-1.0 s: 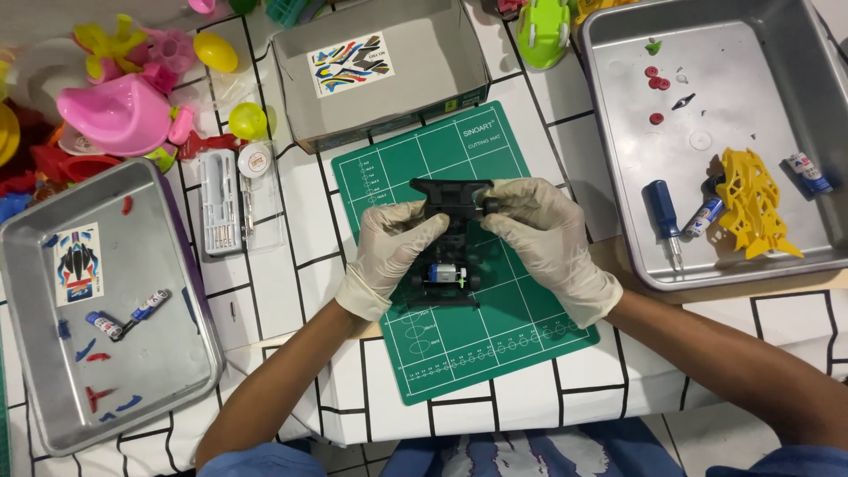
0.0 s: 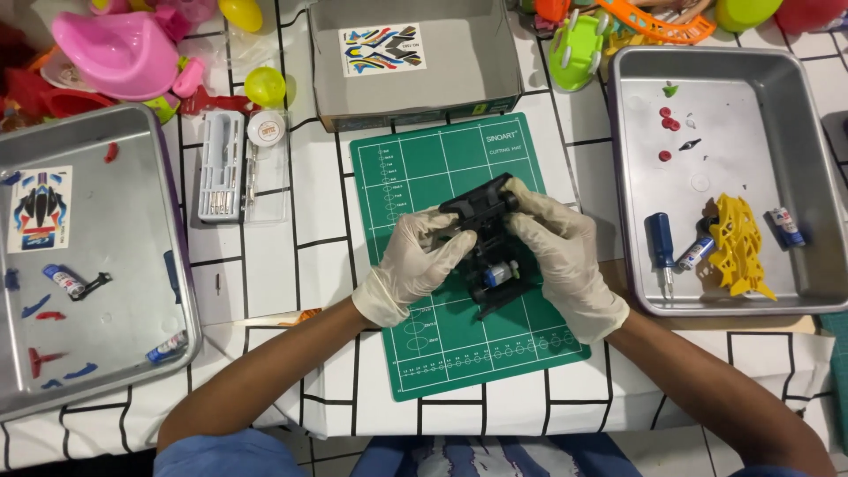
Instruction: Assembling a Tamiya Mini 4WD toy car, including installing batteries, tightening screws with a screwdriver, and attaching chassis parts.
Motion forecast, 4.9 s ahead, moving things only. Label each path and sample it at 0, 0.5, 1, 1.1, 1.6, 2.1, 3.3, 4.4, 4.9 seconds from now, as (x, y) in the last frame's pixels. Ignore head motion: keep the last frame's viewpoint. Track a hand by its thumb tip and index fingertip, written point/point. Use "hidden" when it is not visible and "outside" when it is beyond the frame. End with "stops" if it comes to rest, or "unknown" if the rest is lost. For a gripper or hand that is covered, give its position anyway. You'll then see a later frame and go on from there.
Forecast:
black toy car chassis: (486, 244) (495, 284) (487, 206) (489, 213) (491, 212) (468, 190) (461, 200) (472, 203) (458, 196)
yellow car body shell: (737, 246) (737, 246) (746, 243) (756, 239) (746, 252) (737, 265) (694, 216) stops
small black wheel: hidden hidden hidden hidden hidden hidden (692, 195) hidden (520, 195)
left hand: (478, 231)/(480, 224) (481, 267)/(487, 230) (446, 220)/(454, 201) (451, 230)/(459, 207) (454, 238)/(479, 211) (445, 231)/(462, 194) (474, 246)/(459, 193) (481, 258)/(484, 229) (484, 246)/(482, 207)
right hand: (507, 219)/(515, 187) (548, 232)/(543, 201) (749, 248)/(769, 221) (774, 229)/(788, 216) (752, 232)/(754, 212) (748, 232)/(751, 214) (690, 196)/(701, 187) (466, 227)/(491, 206) (522, 197)/(521, 184)

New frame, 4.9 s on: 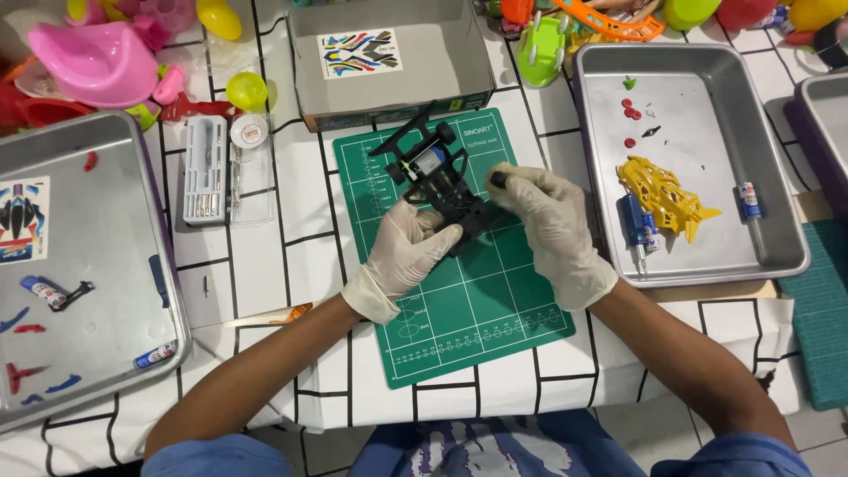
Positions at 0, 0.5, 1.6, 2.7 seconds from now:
black toy car chassis: (441, 183) (432, 183) (419, 181) (417, 188)
left hand: (468, 229)/(464, 192) (457, 230)/(446, 202) (451, 218)/(433, 185) (450, 220)/(434, 191)
right hand: (501, 180)/(500, 169) (487, 187)/(490, 179) (429, 250)/(472, 167) (441, 235)/(470, 167)

